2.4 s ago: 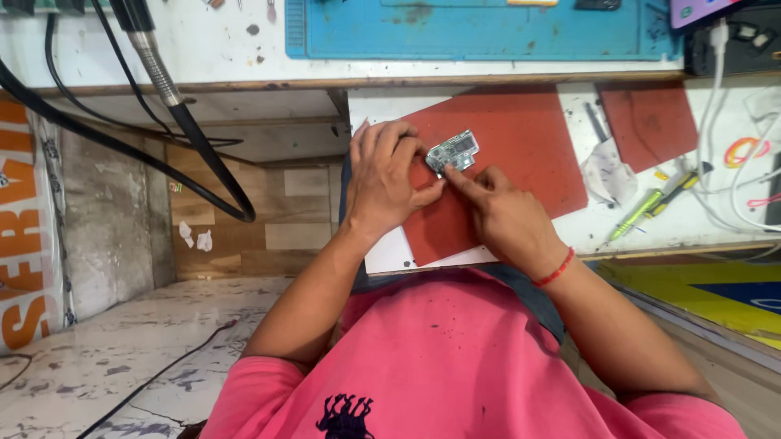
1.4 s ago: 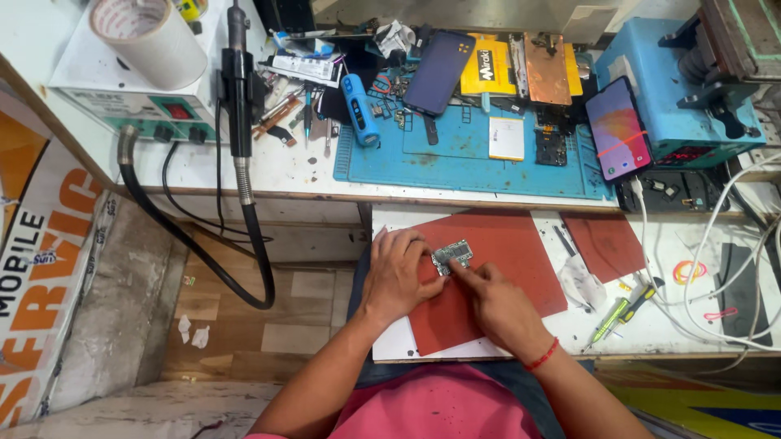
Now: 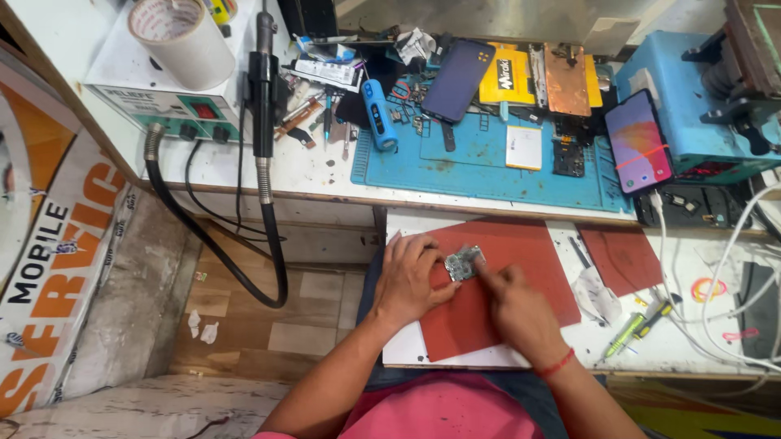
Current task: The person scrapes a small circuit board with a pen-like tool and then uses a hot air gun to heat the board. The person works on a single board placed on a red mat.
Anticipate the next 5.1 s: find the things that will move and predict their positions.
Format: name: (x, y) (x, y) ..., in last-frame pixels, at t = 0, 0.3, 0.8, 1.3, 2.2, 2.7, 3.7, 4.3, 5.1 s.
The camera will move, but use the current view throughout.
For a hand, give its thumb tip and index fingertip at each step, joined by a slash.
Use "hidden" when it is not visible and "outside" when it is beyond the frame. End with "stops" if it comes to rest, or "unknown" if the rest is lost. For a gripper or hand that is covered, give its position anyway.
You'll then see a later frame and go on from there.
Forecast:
black hot air gun handle: (262, 95) (262, 95) (262, 95) (262, 95) (250, 79) (450, 264) (422, 302) (423, 297) (424, 284)
purple and teal toothbrush: (475, 254) (468, 272) (463, 265) (470, 265) (511, 250) (550, 257) stops
left hand: (456, 287)/(440, 261) (455, 288)/(443, 259) (457, 284)/(443, 255) (458, 286)/(445, 258) (263, 133)/(245, 124) (423, 270)/(416, 240) (435, 298)/(430, 275) (437, 297)/(434, 275) (436, 285)/(432, 263)
right hand: (497, 299)/(473, 265) (494, 293)/(472, 262) (493, 293)/(472, 260) (499, 293)/(477, 261) (517, 291)/(530, 260) (499, 286)/(525, 253) (493, 287)/(497, 254) (495, 273)/(482, 241) (500, 270)/(492, 248)

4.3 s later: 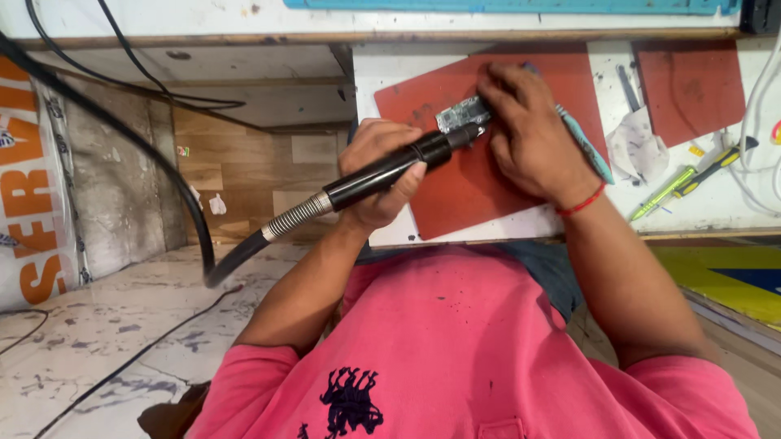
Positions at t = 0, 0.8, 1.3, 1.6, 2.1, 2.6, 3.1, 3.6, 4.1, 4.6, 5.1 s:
black hot air gun handle: (390, 168) (391, 148) (400, 169) (398, 158) (393, 152) (399, 158) (390, 159) (380, 155) (395, 165) (384, 155) (386, 168)
small green circuit board: (463, 117) (475, 113) (473, 120) (477, 122) (474, 114) (477, 102) (473, 111) (473, 114) (469, 108) (469, 106) (466, 112)
left hand: (421, 164)/(415, 135) (420, 149)/(413, 118) (431, 165)/(428, 132) (427, 150)/(419, 122) (421, 149)/(413, 121) (426, 161)/(421, 130) (415, 158)/(406, 128) (404, 146)/(394, 118) (424, 163)/(418, 130) (417, 151)/(406, 122) (421, 161)/(411, 129)
right hand: (503, 124)/(484, 78) (509, 119)/(499, 88) (505, 124)/(499, 93) (507, 123)/(504, 90) (505, 115)/(502, 82) (506, 111)/(498, 79) (501, 114)/(493, 85) stops

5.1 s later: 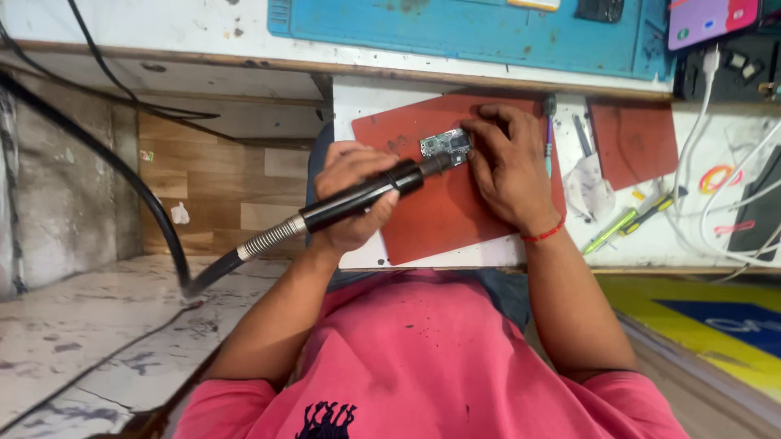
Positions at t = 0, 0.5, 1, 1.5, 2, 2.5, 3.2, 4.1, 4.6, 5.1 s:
left hand: (400, 189)/(393, 158) (401, 196)/(394, 162) (394, 177)/(386, 149) (402, 200)/(395, 169) (399, 181)/(389, 149) (397, 190)/(390, 159) (392, 189)/(385, 162) (399, 195)/(393, 167) (389, 176)/(381, 147) (398, 190)/(392, 156)

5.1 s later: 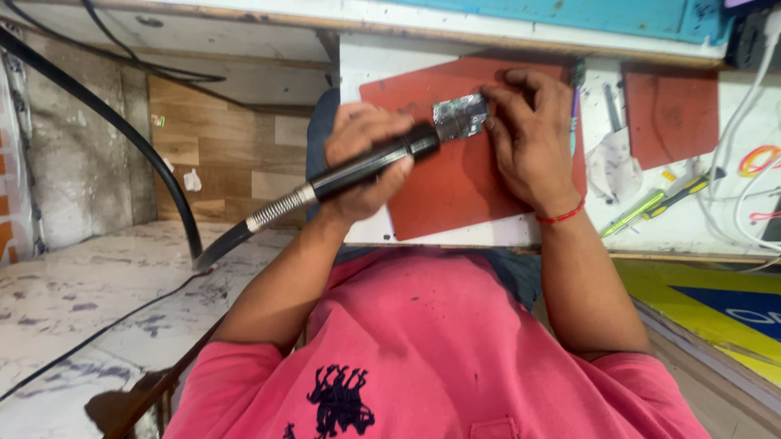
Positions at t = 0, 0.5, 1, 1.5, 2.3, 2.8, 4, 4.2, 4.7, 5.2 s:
small green circuit board: (460, 116) (462, 108) (463, 114) (458, 111) (461, 109) (456, 109) (458, 108) (458, 98) (460, 119) (455, 117)
left hand: (412, 162)/(406, 124) (409, 142)/(400, 108) (410, 160)/(404, 128) (411, 162)/(404, 128) (405, 145)/(397, 112) (407, 172)/(406, 135) (400, 163)/(392, 126) (408, 158)/(403, 122) (406, 152)/(398, 116) (412, 172)/(406, 134)
right hand: (491, 120)/(487, 89) (488, 110)/(478, 72) (490, 126)/(484, 85) (489, 118)/(485, 84) (489, 116)/(482, 79) (488, 114)/(480, 80) (491, 117)/(485, 81) (488, 110)/(484, 69) (488, 120)/(480, 82) (487, 121)/(480, 86)

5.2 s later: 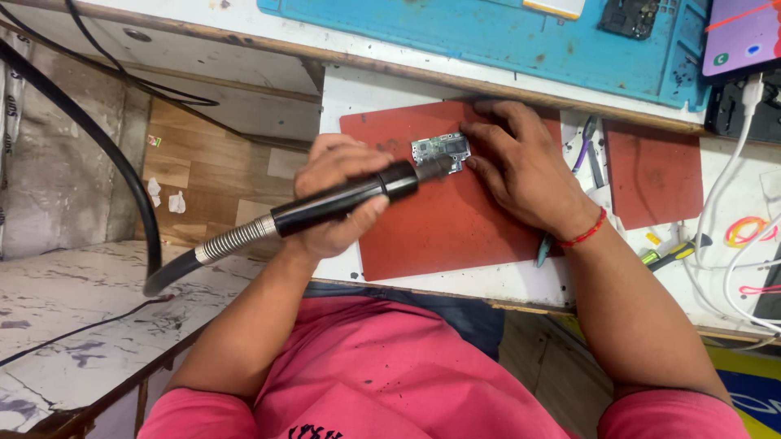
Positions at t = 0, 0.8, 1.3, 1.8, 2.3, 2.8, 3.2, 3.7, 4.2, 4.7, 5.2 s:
black hot air gun handle: (349, 198) (340, 182) (331, 187) (342, 205) (345, 193) (351, 190) (338, 191) (342, 197) (346, 201) (350, 203) (342, 193)
left hand: (386, 203)/(383, 162) (377, 189)/(375, 151) (374, 195)/(370, 160) (377, 199)/(375, 163) (379, 191)/(372, 153) (389, 192)/(381, 152) (378, 188)/(373, 154) (381, 206)/(380, 170) (383, 203)/(383, 171) (387, 207)/(387, 175) (383, 192)/(377, 157)

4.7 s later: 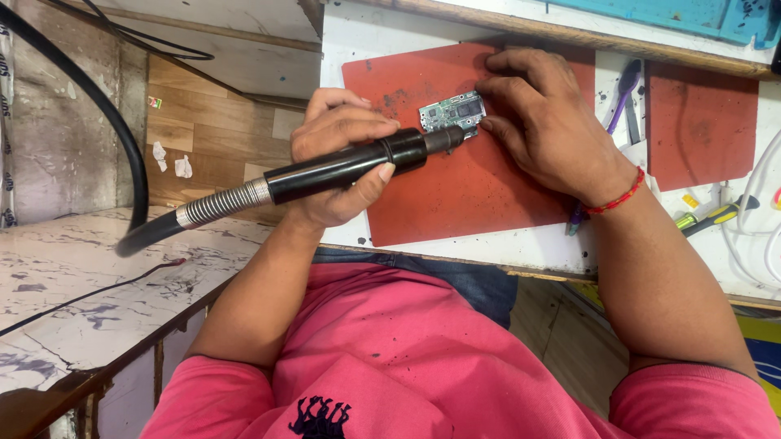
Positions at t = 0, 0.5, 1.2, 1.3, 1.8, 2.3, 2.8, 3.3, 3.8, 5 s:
black hot air gun handle: (350, 165) (341, 154) (348, 169) (337, 151) (321, 164) (335, 178) (349, 179) (346, 173) (325, 172) (332, 175)
small green circuit board: (453, 115) (452, 120) (459, 102) (461, 107) (460, 98) (456, 99) (465, 99) (454, 100) (439, 106) (433, 115)
left hand: (392, 169)/(391, 132) (387, 152)/(379, 112) (382, 171)/(379, 127) (375, 154)/(369, 113) (362, 174)/(356, 140) (379, 176)/(368, 127) (387, 192)/(382, 145) (381, 175)/(370, 134) (361, 161)/(354, 121) (367, 167)/(357, 134)
right hand: (485, 120)/(480, 84) (484, 122)/(480, 80) (491, 113)/(487, 69) (494, 115)/(487, 73) (483, 130)/(474, 77) (486, 115)/(482, 70) (498, 124)/(483, 81) (497, 105)/(490, 72) (482, 104)/(471, 61) (468, 116)/(457, 76)

